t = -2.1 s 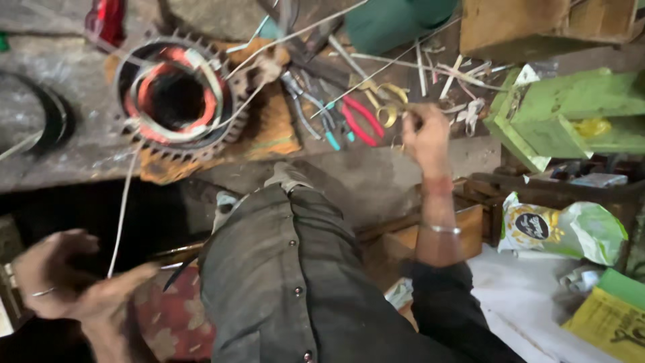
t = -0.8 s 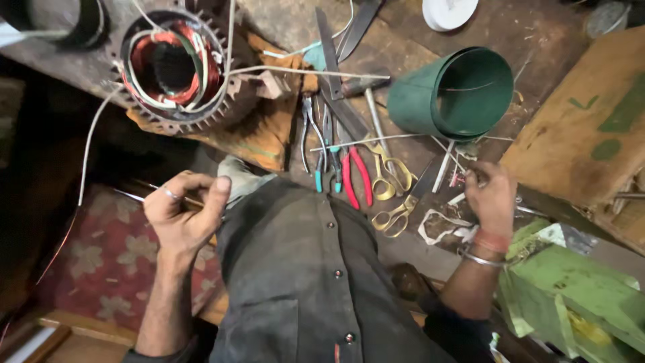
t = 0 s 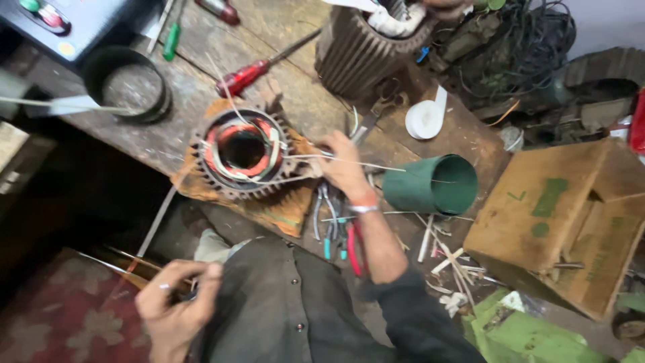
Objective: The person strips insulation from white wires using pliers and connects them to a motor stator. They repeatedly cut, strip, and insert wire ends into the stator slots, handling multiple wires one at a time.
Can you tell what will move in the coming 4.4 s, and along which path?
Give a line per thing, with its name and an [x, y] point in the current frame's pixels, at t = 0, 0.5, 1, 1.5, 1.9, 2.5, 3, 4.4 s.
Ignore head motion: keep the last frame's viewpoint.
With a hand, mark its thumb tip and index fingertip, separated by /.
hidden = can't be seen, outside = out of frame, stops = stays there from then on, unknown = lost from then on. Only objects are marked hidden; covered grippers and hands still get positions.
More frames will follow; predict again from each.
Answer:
white sleeve with bent tip: [398, 212] [398, 212] [398, 212] [398, 212] [413, 223] [379, 255] [339, 298] [363, 280]
light blue wire piece: [353, 126] [346, 289] [313, 316] [172, 288] [168, 276] [291, 281] [221, 274] [162, 283]
left hand: [218, 265]/[209, 266] [272, 248]/[267, 235] [313, 298]/[319, 281] [175, 242]/[180, 230] [277, 289]/[282, 276] [287, 282]/[289, 276] [291, 309]/[288, 298] [287, 305]/[289, 278]
right hand: [312, 151]/[314, 141] [365, 252]/[374, 249] [318, 289]/[325, 287] [330, 219]/[334, 240] [336, 217]/[337, 232] [357, 268]/[348, 263] [353, 306]/[357, 294] [318, 291]/[335, 279]

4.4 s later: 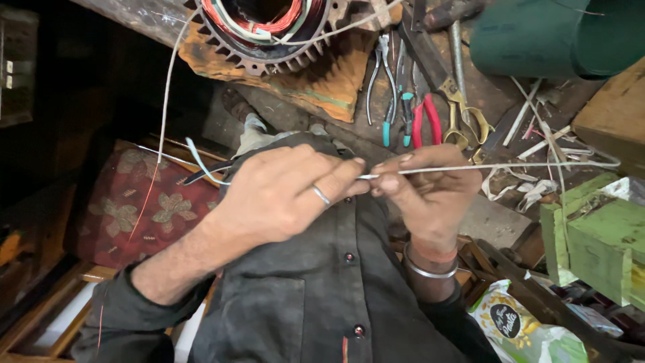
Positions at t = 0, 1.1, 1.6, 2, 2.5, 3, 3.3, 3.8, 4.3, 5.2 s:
white sleeve with bent tip: [494, 166] [474, 146] [531, 81] [541, 37] outside stops
light blue wire piece: [204, 167] [189, 192] [469, 76] [432, 53] [382, 22] stops
long white sleeve: [556, 161] [556, 161] [556, 161] [558, 172] outside [582, 204] [595, 234] [555, 289] [422, 96] [371, 121]
white-sleeved copper lead wire: [348, 27] [348, 27] [348, 27] [348, 27] [348, 27] [348, 27] [348, 27] [361, 22] [328, 109] [334, 111]
left hand: [354, 191]/[357, 160] [322, 193]/[336, 172] [457, 88]/[458, 79] unknown
right hand: [388, 174]/[411, 159] [391, 172]/[386, 166] [415, 132]/[416, 123] [518, 101]/[538, 90] outside outside outside outside [429, 142]/[434, 121] [386, 142]/[383, 132]

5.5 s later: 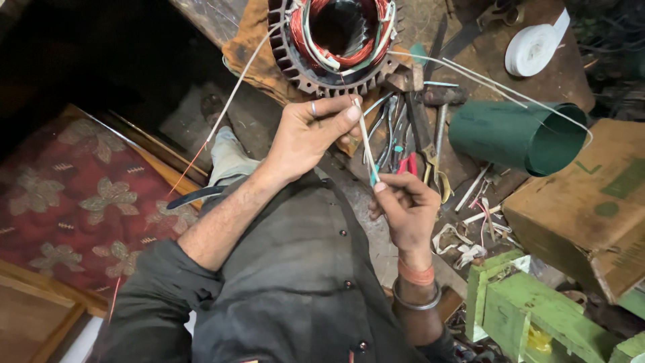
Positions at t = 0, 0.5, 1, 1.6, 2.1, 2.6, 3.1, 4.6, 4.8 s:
long white sleeve: [371, 166] [371, 170] [358, 131] [362, 146] [401, 179] [425, 190] [426, 211] [402, 212] [393, 218]
white-sleeved copper lead wire: [364, 146] [369, 148] [362, 122] [362, 132] [378, 158] [380, 163] [378, 176] [351, 149] [359, 159]
left hand: [351, 114]/[361, 104] [355, 115]/[362, 105] [355, 114]/[363, 103] [354, 114]/[360, 104] [352, 112]/[357, 105] [345, 110]/[350, 104] [341, 111]/[347, 115] [369, 209]/[372, 198] [377, 242]/[387, 228]
right hand: [381, 187]/[380, 180] [387, 187]/[384, 180] [370, 146]/[373, 134] [373, 158]/[367, 155] [403, 209]/[399, 201] [410, 215]/[406, 206] [410, 235]/[401, 230] [430, 257]/[420, 252] [379, 238]/[370, 239]

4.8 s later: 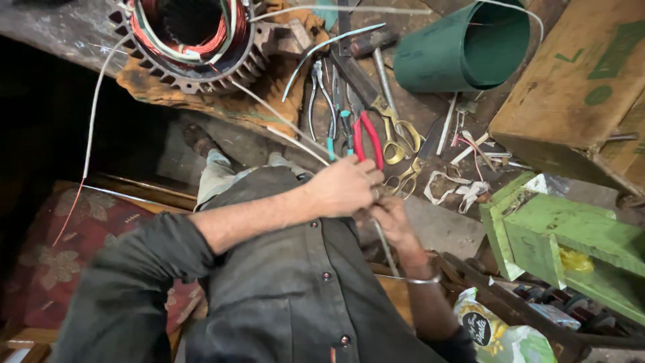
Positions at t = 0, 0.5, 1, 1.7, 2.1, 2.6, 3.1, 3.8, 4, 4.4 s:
long white sleeve: [348, 179] [349, 171] [298, 177] [295, 175] [267, 144] [286, 136] [228, 173] [219, 176] [256, 138] [320, 171]
silver cutting pliers: [321, 96] [321, 96] [321, 96] [321, 96] [336, 92] [317, 164] [311, 158] [302, 137] [324, 114] [327, 100]
white-sleeved copper lead wire: [297, 131] [326, 120] stops
left hand: [358, 208]/[365, 191] [366, 224]/[378, 203] [327, 208]/[322, 201] [241, 193]/[235, 191] [248, 165]/[244, 171] [290, 132]/[285, 133] [292, 137]/[284, 132] [282, 109]/[280, 107] [282, 131]/[278, 126] [361, 195]/[355, 188]
right hand: [367, 204]/[360, 207] [375, 214]/[366, 220] [340, 201]/[330, 204] [309, 131]/[322, 113] [331, 122]/[341, 112] [326, 197]/[309, 173] [320, 188]/[304, 162] [303, 156]/[302, 167] [317, 139]/[322, 131] [297, 195]/[296, 180]

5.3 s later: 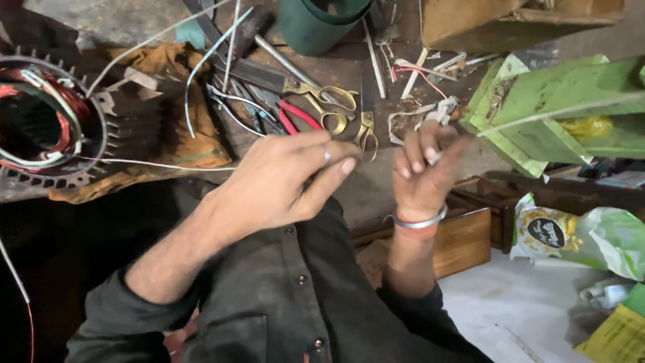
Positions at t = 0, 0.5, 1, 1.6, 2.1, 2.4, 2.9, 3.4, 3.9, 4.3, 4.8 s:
long white sleeve: [534, 118] [469, 104] [474, 102] [477, 111] [456, 122] [427, 133] [418, 144] [420, 120] [375, 150] [356, 147] [336, 137]
white-sleeved copper lead wire: [207, 169] [207, 177] [205, 178] [206, 177] [205, 179] [174, 176] [159, 176] [165, 181] [153, 160] [120, 148] hidden
left hand: [347, 169]/[355, 157] [340, 201]/[349, 184] [337, 197]/[347, 181] [336, 190]/[342, 176] [346, 181]/[349, 164] [290, 185]/[289, 156] [279, 189]/[281, 168] [279, 194]/[280, 164] [238, 191]/[245, 165] [185, 182]/[191, 156] [170, 188]/[178, 166]
right hand: [468, 144]/[436, 137] [460, 133]/[428, 133] [461, 133]/[429, 137] [467, 136]/[433, 143] [403, 152]/[371, 155] [380, 150]/[378, 122] [323, 165]/[333, 148] [311, 166]/[315, 163] [282, 176]/[276, 167] [246, 171]/[238, 160] [258, 179]/[251, 146]

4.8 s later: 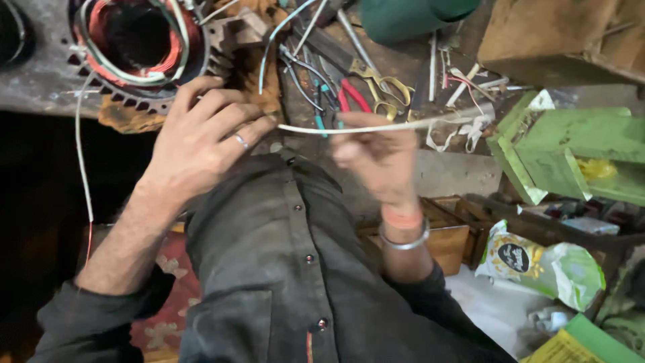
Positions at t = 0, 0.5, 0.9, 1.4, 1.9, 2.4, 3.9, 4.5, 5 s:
long white sleeve: [378, 128] [340, 141] [317, 137] [326, 141] [266, 112] [230, 98] [261, 90] stops
white sleeve piece: [310, 27] [310, 27] [310, 27] [310, 27] [310, 27] [310, 27] [374, 128] [326, 34] outside
left hand: [254, 138]/[272, 119] [225, 122]/[243, 103] [222, 136]/[245, 115] [224, 135]/[237, 108] [408, 191]/[433, 172] [351, 168]/[366, 143] outside outside outside
right hand: [343, 148]/[345, 116] [349, 140]/[351, 140] [336, 131]/[340, 123] [466, 150]/[446, 143] [465, 180]/[466, 177] [510, 177]/[477, 171] [403, 170]/[401, 163] [516, 142]/[549, 140] outside

